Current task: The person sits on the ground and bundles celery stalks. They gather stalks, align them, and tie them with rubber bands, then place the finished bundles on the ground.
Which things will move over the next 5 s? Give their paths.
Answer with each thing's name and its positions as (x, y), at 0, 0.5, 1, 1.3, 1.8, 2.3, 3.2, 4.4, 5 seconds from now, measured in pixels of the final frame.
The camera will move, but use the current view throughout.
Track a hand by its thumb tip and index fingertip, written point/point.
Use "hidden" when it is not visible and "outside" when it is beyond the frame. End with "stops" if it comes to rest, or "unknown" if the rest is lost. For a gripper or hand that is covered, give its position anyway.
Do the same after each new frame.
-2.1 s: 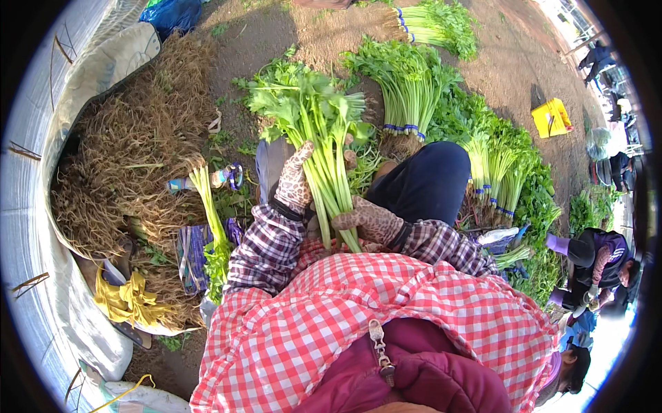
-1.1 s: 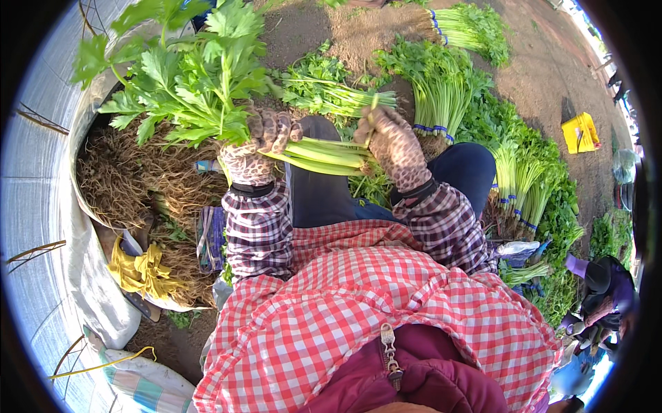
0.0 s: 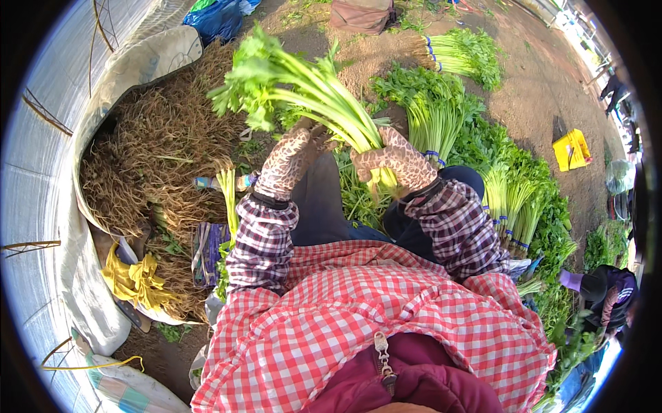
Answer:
leafy celery bunch: (323, 101) (309, 123) (287, 130) (292, 131) (253, 134) (247, 117) (391, 149) (356, 159) (360, 160)
left hand: (297, 127)/(322, 106) (313, 109)/(333, 95) (299, 108)/(313, 118) (286, 106)/(294, 105) (227, 113)/(239, 110) (220, 93)/(238, 80) (411, 140)/(411, 112) (360, 150)/(367, 144) (371, 147)/(377, 139)
right hand: (358, 159)/(348, 145) (357, 187)/(334, 180) (337, 156)/(337, 149) (371, 138)/(368, 133) (398, 155)/(400, 147) (360, 154)/(354, 114) (416, 127)/(404, 110) (377, 80)/(371, 79) (356, 98)/(350, 94)

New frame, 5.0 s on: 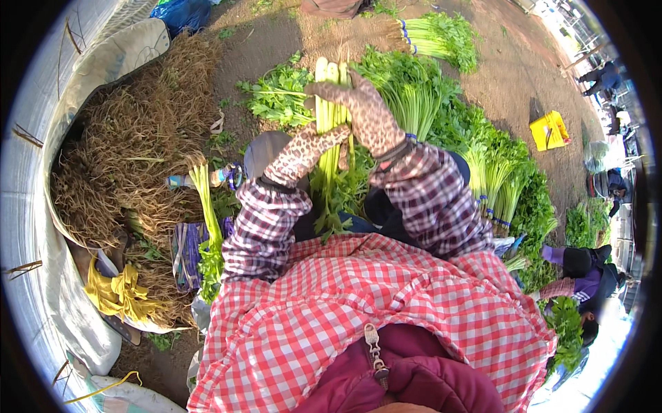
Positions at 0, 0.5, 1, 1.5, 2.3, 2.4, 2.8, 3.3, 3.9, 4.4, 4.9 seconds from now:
leafy celery bunch: (331, 150) (350, 139) (196, 163) (180, 228) (196, 217) (195, 224) (189, 233) (187, 240) (186, 243) (191, 232) (188, 195)
celery bunch with roots: hidden hidden hidden hidden hidden hidden hidden (311, 110) (313, 111) (314, 85) (329, 30)
left hand: (342, 134)/(348, 125) (338, 143)/(308, 95) (184, 99)/(183, 99) (193, 195)/(182, 199) (204, 212)/(192, 214) (203, 218)/(190, 219) (201, 226)/(188, 227) (200, 230)/(187, 231) (198, 233)/(185, 234) (201, 229)/(186, 230) (189, 147)/(183, 146)
right hand: (324, 83)/(317, 78) (361, 63)/(355, 58) (351, 85)/(349, 68) (340, 131)/(337, 124) (351, 136)/(354, 128) (355, 129)/(357, 119) (313, 109)/(312, 103) (354, 104)/(353, 103) (354, 119)/(347, 114) (344, 92)/(342, 89) (362, 44)/(353, 51)

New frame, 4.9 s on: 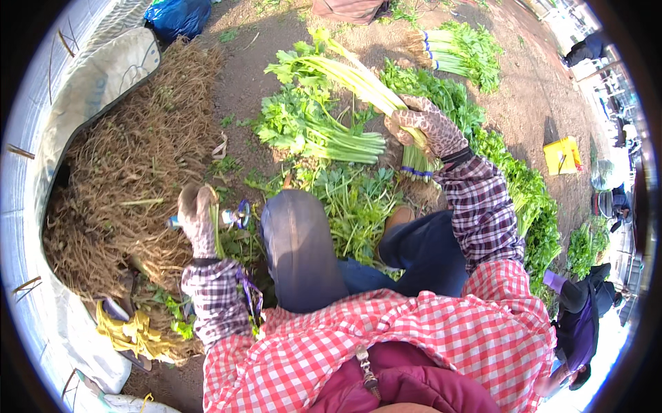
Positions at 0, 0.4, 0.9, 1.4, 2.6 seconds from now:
leafy celery bunch: (207, 243) (217, 292) stops
celery bunch with roots: (357, 83) (316, 144) (295, 142) (248, 143) (274, 138)
left hand: (204, 192)/(197, 186) (298, 138)/(344, 115) (342, 156)/(359, 147) (239, 137)/(278, 160) (304, 156)/(314, 144)
right hand: (393, 113)/(382, 112) (402, 234)/(366, 229) (384, 206)/(389, 190) (404, 215)/(411, 202) (348, 187)/(347, 176)

